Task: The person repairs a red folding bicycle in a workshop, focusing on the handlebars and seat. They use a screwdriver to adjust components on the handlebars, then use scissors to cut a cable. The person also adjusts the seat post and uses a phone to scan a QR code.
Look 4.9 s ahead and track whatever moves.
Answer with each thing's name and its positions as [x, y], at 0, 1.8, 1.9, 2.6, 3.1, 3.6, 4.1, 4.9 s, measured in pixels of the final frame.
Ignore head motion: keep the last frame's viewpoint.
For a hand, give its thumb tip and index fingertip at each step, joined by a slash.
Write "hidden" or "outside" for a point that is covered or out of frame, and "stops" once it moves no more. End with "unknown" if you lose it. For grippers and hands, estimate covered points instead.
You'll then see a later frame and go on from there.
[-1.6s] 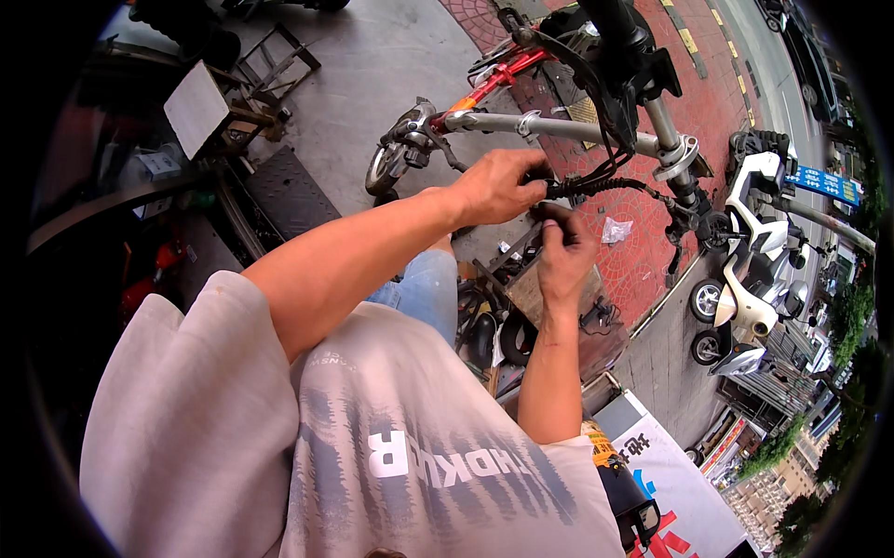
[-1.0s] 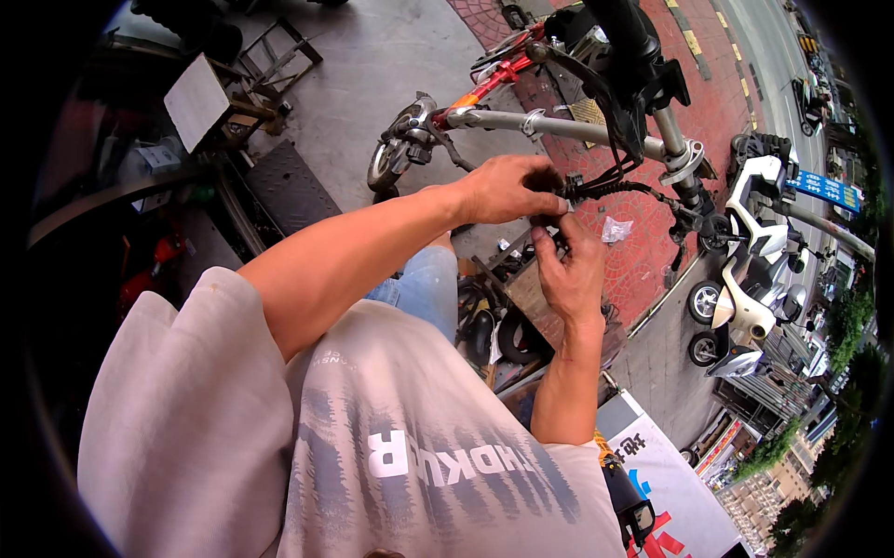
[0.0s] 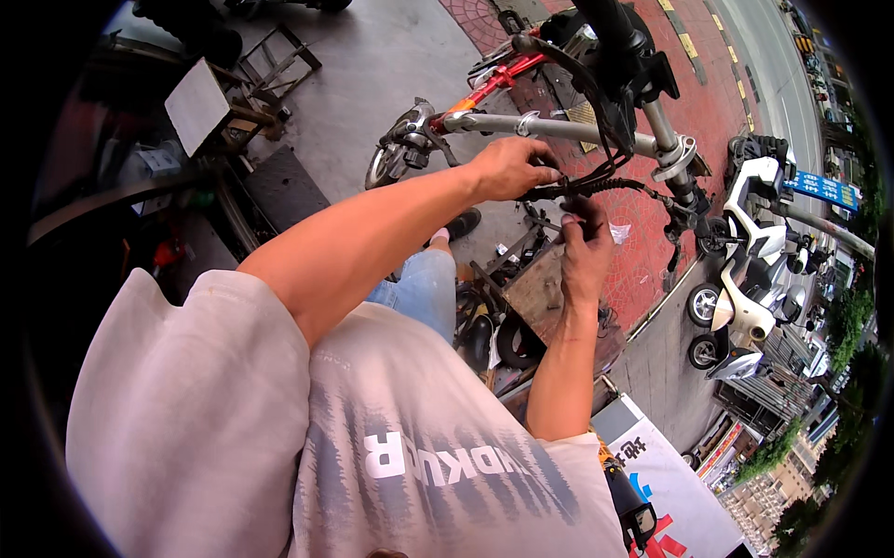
black wrapped bicycle cable bundle: [567, 187] [545, 183] [548, 183] [578, 181] [545, 166] [524, 168] [515, 157] [516, 167]
left hand: [554, 181]/[550, 174] [544, 160]/[548, 173] [547, 161]/[551, 174] [572, 199]/[577, 182] [560, 189]/[549, 183] [537, 194]/[534, 179] [526, 179]/[521, 173] [533, 186]/[523, 181]
right hand: [566, 217]/[566, 205] [571, 181]/[576, 172] [575, 188]/[578, 179] [708, 373]/[700, 364] [545, 309]/[541, 314] [535, 320]/[532, 319] [552, 326]/[546, 325] [616, 330]/[590, 328]

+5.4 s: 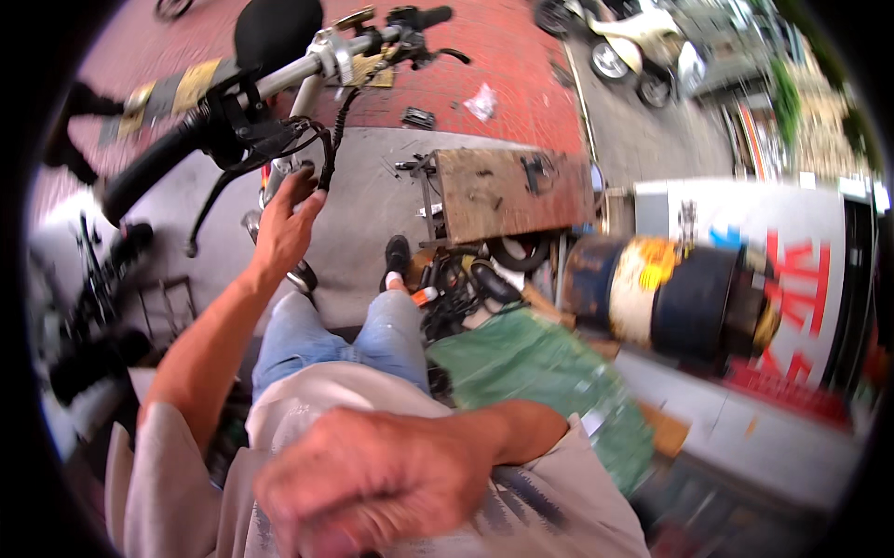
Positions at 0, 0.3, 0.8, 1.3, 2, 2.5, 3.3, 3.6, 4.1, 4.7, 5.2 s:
black smartphone: hidden [238, 353] [439, 522] outside outside outside outside [409, 557] outside outside outside
left hand: [315, 193]/[314, 185] [265, 322]/[298, 317] [426, 523]/[463, 530] outside outside outside outside [398, 557]/outside outside outside [421, 547]/[416, 542]
right hand: outside/[317, 554] [359, 469]/[321, 449] [453, 547]/[429, 535] outside outside outside outside outside outside outside outside

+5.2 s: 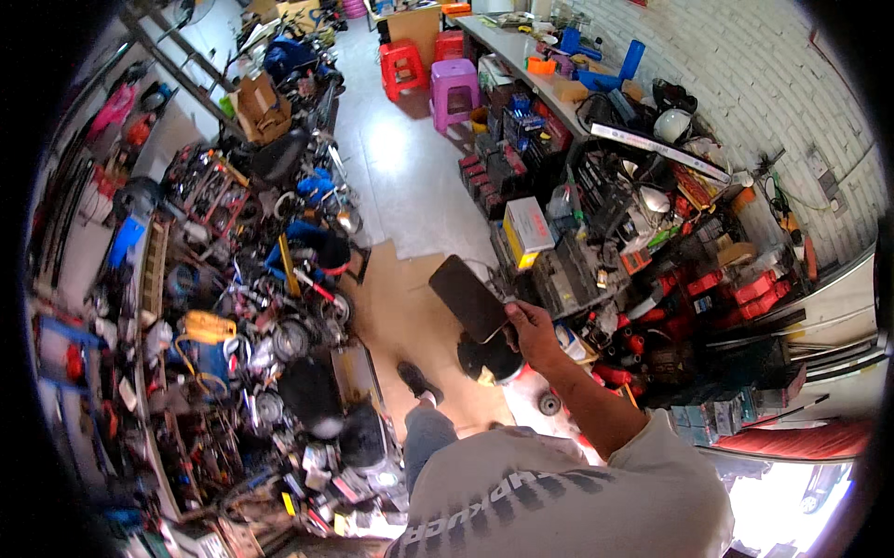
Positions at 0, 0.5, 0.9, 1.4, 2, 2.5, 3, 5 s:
black smartphone: [468, 297] [524, 143] [573, 101] [583, 105] hidden hidden hidden hidden
left hand: [416, 476]/[422, 477] [353, 296]/[358, 302] [383, 248]/[386, 257] [374, 224]/[374, 234] [426, 194]/[425, 199] [520, 360]/[515, 357] [767, 376]/[771, 360] unknown
right hand: [509, 307]/[505, 322] [536, 149]/[529, 155] [574, 103]/[570, 108] [503, 199]/[500, 215] [442, 458]/[434, 463] [434, 528]/[421, 526] outside unknown

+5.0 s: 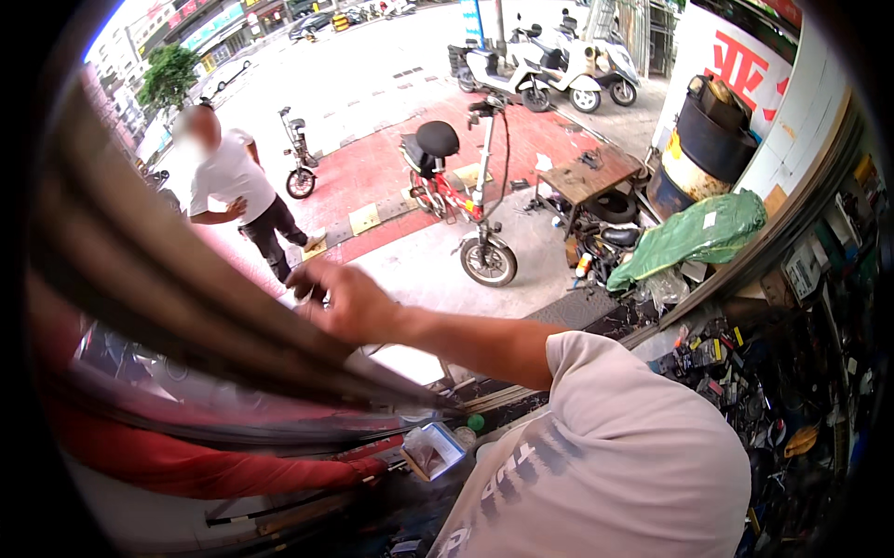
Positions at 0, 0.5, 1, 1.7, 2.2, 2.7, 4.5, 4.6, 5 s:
right hand: [304, 306]/[302, 289] [610, 324]/[610, 318] [690, 368]/[693, 374] [735, 404]/[733, 412] [747, 398]/[743, 401] [777, 347]/[773, 350] [774, 343]/[771, 342] [775, 343]/[772, 343] [767, 343]/[765, 343]

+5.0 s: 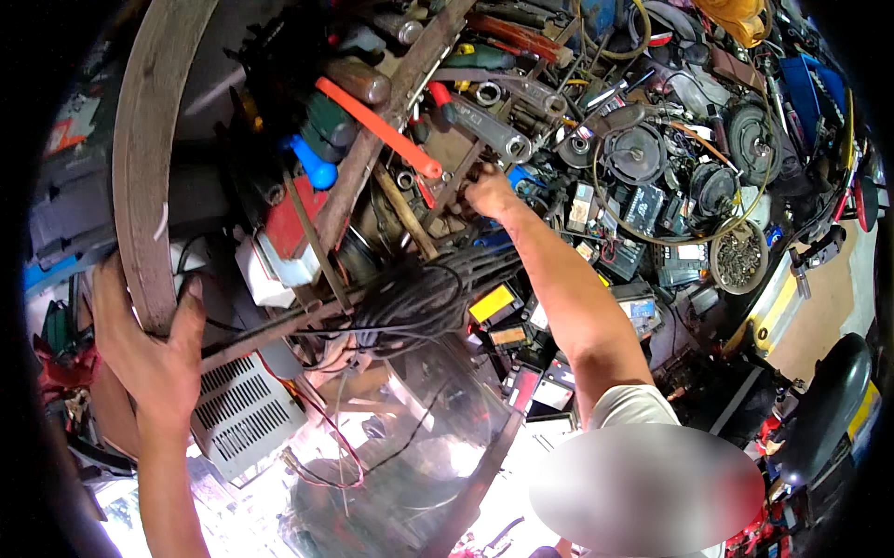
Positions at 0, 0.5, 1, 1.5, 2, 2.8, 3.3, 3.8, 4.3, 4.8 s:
black-handled scissors: hidden [573, 198] outside outside outside outside outside outside stops
left hand: [183, 283]/[127, 252] [164, 245]/[114, 216] [459, 480]/[369, 395] outside outside outside outside stops
right hand: [466, 189]/[465, 183] [573, 195]/[570, 194] outside/[770, 556] outside outside outside outside outside outside outside

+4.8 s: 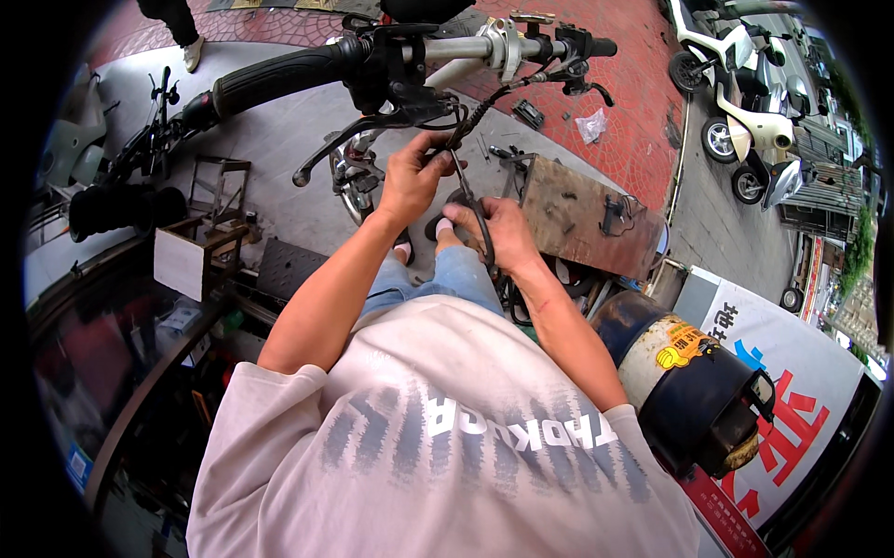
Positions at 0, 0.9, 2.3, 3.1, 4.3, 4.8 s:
black-handled scissors: [472, 208] [499, 166] [491, 145] [488, 150] [498, 168] [499, 165]
left hand: [449, 157]/[454, 140] [459, 146]/[456, 143] [450, 158]/[455, 142] [440, 150]/[446, 138] [456, 171]/[458, 159] [447, 148]/[443, 135]
right hand: [449, 209]/[470, 233] [474, 160]/[474, 163] [469, 151]/[469, 147] [463, 152]/[465, 145] [469, 159]/[480, 145] [471, 154]/[490, 143]

